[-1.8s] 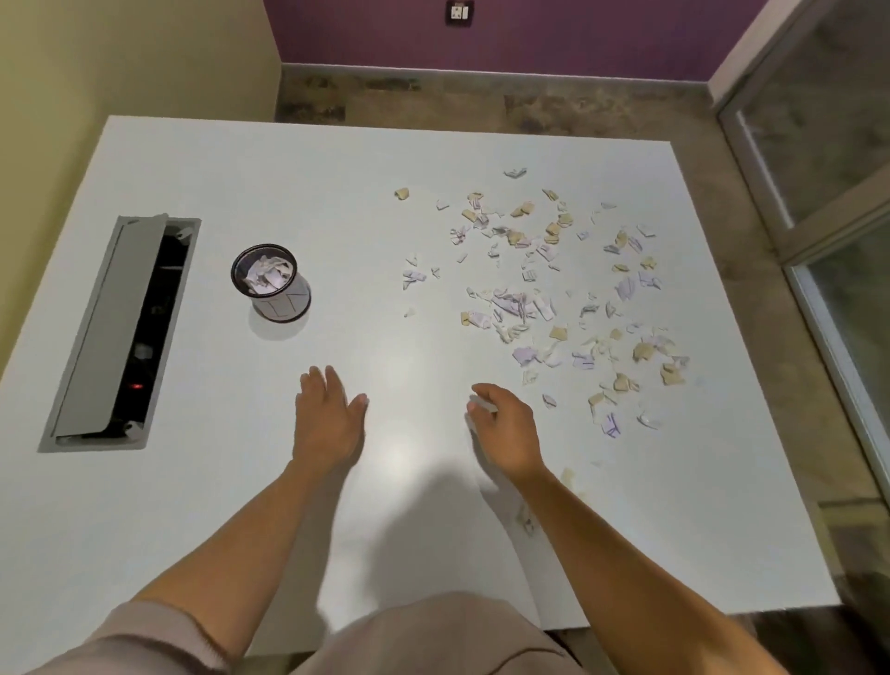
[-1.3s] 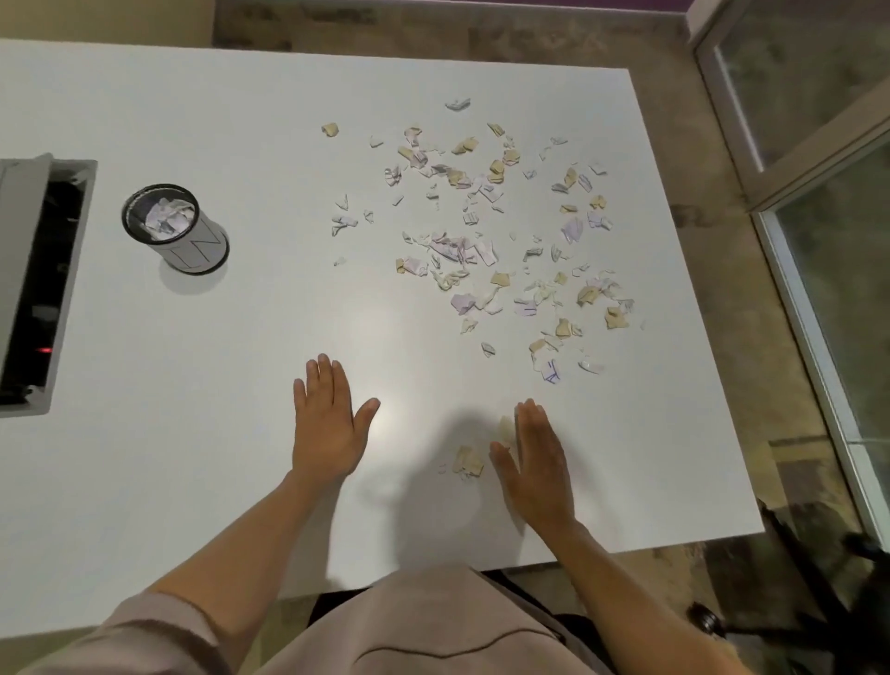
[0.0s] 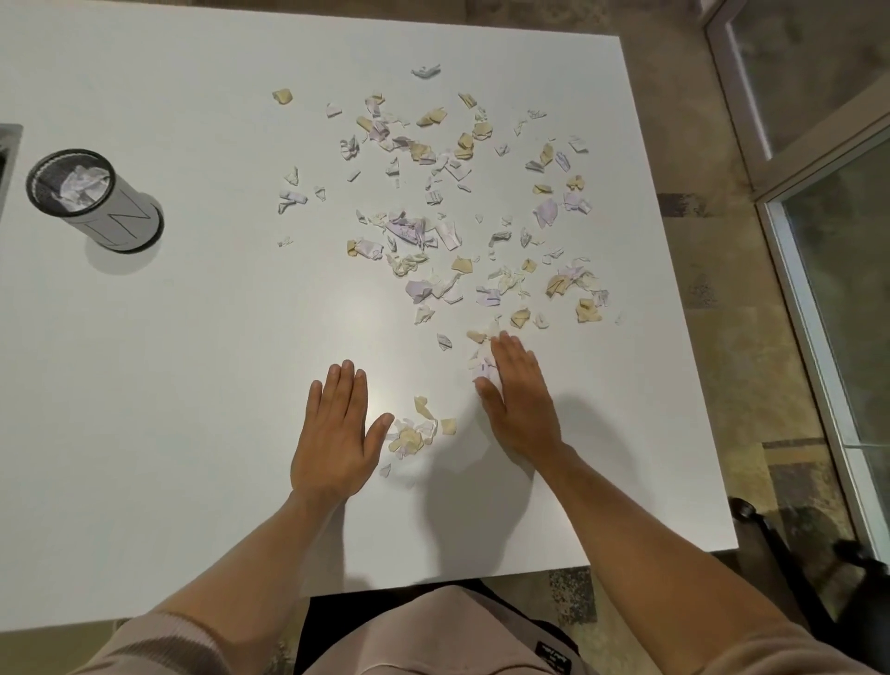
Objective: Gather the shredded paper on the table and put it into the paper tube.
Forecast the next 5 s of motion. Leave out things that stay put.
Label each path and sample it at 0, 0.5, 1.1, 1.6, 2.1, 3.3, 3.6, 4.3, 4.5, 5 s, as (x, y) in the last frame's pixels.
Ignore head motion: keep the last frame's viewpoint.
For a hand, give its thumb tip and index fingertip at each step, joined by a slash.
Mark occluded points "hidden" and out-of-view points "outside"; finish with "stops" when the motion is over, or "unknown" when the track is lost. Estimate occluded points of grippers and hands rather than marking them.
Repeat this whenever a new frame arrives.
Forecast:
bunch of yellow and white paper shreds: (413, 434) (413, 434) (423, 435) (424, 432) (424, 432) (419, 435) (403, 413) (196, 278) (111, 219) (34, 156)
left hand: (383, 415)/(356, 373) (380, 414)/(356, 374) (382, 396)/(368, 368) (447, 315)/(452, 282) (407, 390)/(424, 374) (399, 436)/(410, 434) (391, 415)/(400, 415) (174, 290)/(170, 276) (87, 233)/(80, 220) (29, 176)/(37, 163)
right hand: (483, 372)/(499, 338) (468, 361)/(477, 322) (470, 432)/(484, 387) (434, 461)/(469, 407) (431, 467)/(459, 404) (432, 431)/(428, 434) (409, 417)/(407, 401) (223, 294)/(226, 271) (134, 242)/(133, 211) (39, 178)/(54, 152)

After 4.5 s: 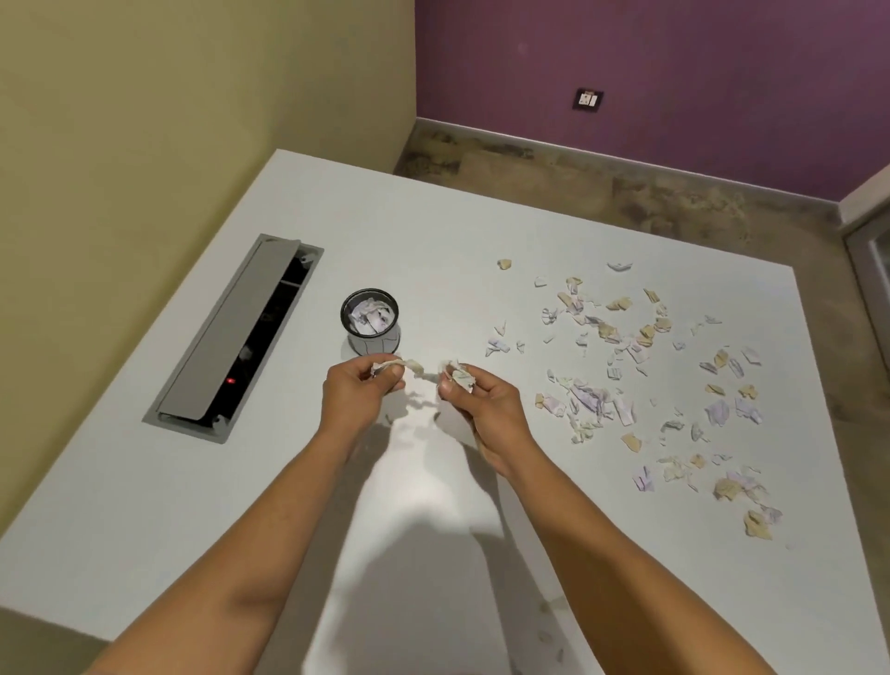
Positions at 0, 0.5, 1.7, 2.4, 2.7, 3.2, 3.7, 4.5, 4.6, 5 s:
bunch of yellow and white paper shreds: (428, 372) (372, 304) hidden hidden hidden hidden hidden hidden hidden hidden
left hand: (398, 370)/(399, 361) (358, 311)/(363, 303) (369, 323)/(377, 323) (422, 448)/(416, 410) (456, 511)/(459, 469) (495, 597)/(472, 513) (513, 651)/(483, 553) (513, 637)/(480, 561) (511, 634)/(480, 562) (521, 581)/(489, 512)
right hand: (439, 392)/(444, 369) (372, 320)/(381, 301) (432, 350)/(423, 342) (450, 448)/(445, 415) (478, 524)/(476, 481) (577, 628)/(625, 596) (547, 629)/(569, 570) (533, 593)/(543, 533) (533, 584)/(544, 525) (595, 612)/(576, 554)

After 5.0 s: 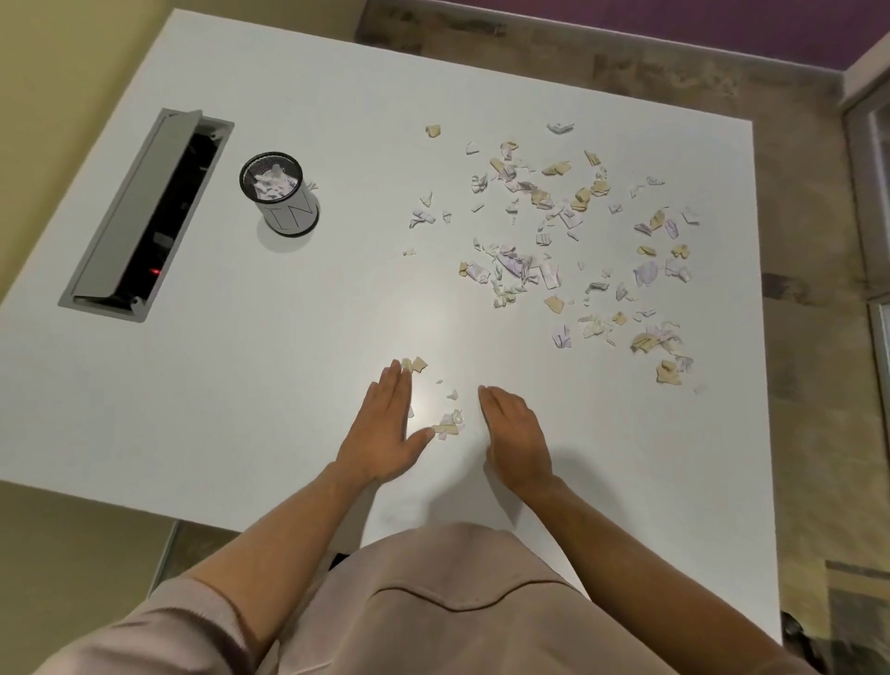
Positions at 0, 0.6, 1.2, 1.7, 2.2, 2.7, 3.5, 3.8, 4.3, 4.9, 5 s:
small bunch of pale paper scraps: (439, 415) (450, 436) (448, 434) (453, 436) (460, 427) (467, 426) (503, 417) (509, 420) (512, 413) (422, 328) (393, 294)
left hand: (431, 424)/(403, 368) (439, 452)/(446, 407) (436, 453)/(437, 414) (438, 442)/(450, 443) (447, 435)/(456, 426) (450, 432)/(460, 424) (464, 449)/(467, 453) (455, 442)/(460, 443) (432, 420)/(445, 424) (349, 317)/(349, 310) (320, 284)/(318, 276)
right hand: (504, 449)/(489, 402) (490, 445)/(459, 413) (457, 464)/(461, 419) (461, 444)/(458, 435) (456, 437)/(454, 429) (460, 431)/(466, 420) (507, 425)/(507, 412) (513, 426)/(512, 413) (516, 421)/(514, 407) (422, 332)/(424, 324) (391, 300)/(396, 292)

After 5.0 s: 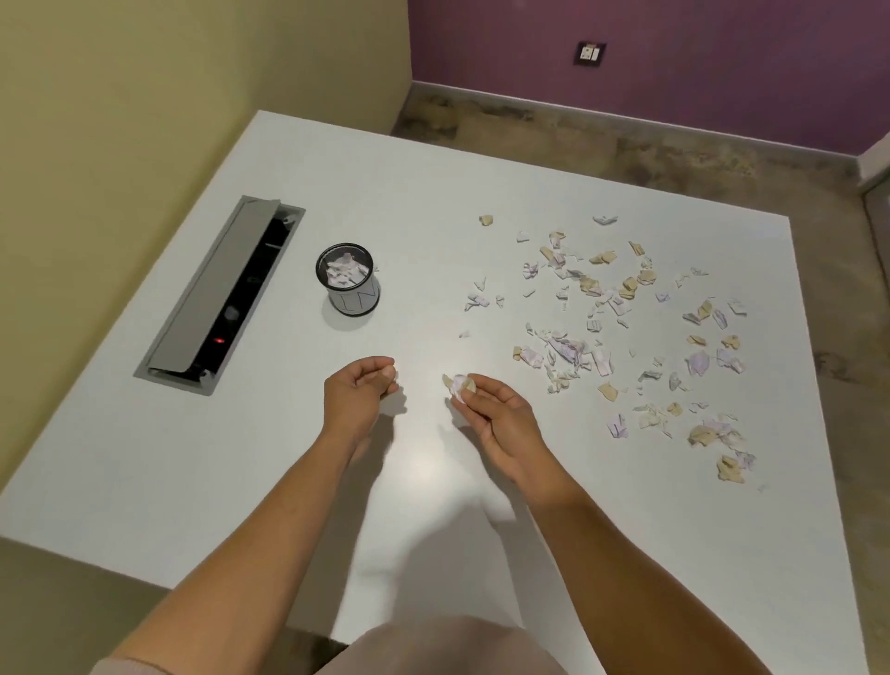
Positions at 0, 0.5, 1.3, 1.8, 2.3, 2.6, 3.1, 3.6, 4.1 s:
small bunch of pale paper scraps: (460, 385) (363, 259) hidden hidden hidden hidden hidden hidden hidden
left hand: (391, 374)/(390, 367) (328, 258)/(330, 249) (378, 291)/(388, 286) (486, 421)/(489, 407) (509, 448)/(510, 414) (509, 446)/(510, 412) (531, 384)/(525, 359) (572, 344)/(551, 314) (610, 405)/(607, 350)
right hand: (460, 394)/(462, 382) (363, 267)/(367, 254) (441, 309)/(432, 290) (537, 499)/(531, 476) (517, 587)/(519, 543) (528, 537)/(539, 494) (637, 448)/(661, 425) (694, 410)/(730, 408) (631, 396)/(664, 367)

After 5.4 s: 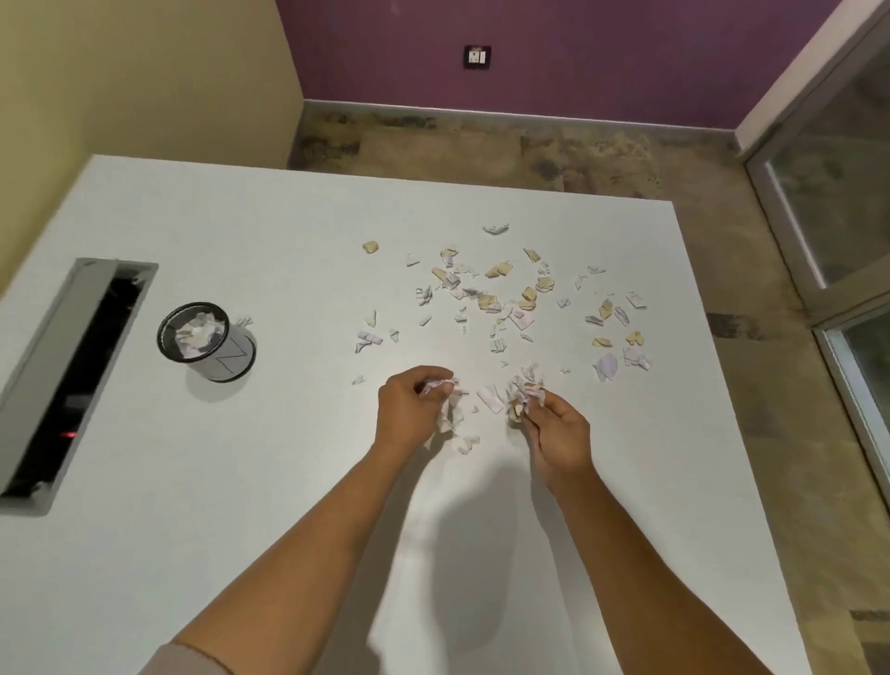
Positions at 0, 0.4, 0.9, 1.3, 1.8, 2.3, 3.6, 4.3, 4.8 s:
bunch of lilac, white and yellow paper shreds: (484, 398) (407, 368) (233, 322) (178, 317) (178, 321) (196, 328) hidden hidden hidden
left hand: (448, 385)/(453, 377) (314, 363)/(310, 353) (162, 318)/(154, 309) (167, 318)/(165, 307) (154, 320)/(171, 299) (185, 329)/(191, 327) (172, 326)/(183, 326) (200, 347)/(199, 361) (157, 335)/(162, 323)
right hand: (524, 404)/(520, 390) (414, 379)/(409, 363) (240, 331)/(231, 321) (189, 316)/(180, 316) (188, 328)/(168, 317) (223, 322)/(192, 316) (219, 331)/(208, 307) (219, 333)/(214, 310) (217, 338)/(215, 316)

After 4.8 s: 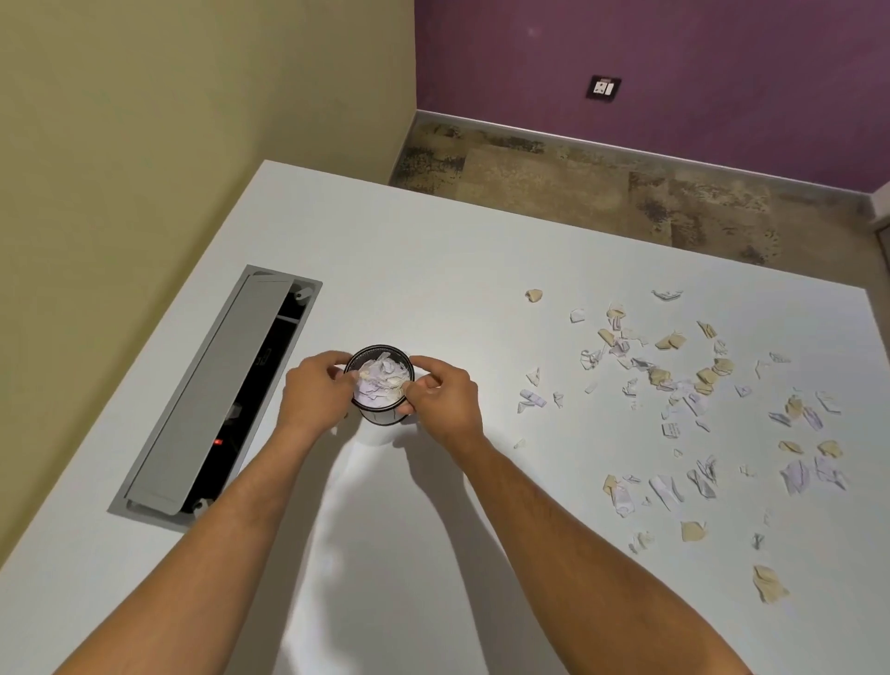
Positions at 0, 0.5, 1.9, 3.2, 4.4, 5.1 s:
left hand: (351, 373)/(353, 359) (333, 367)/(343, 357) (341, 370)/(349, 363) (579, 517)/(539, 469) (677, 531)/(662, 489) (659, 533)/(668, 494)
right hand: (413, 388)/(408, 362) (422, 372)/(421, 364) (476, 381)/(459, 360) (729, 575)/(774, 551) (690, 534)/(688, 486) (683, 527)/(677, 486)

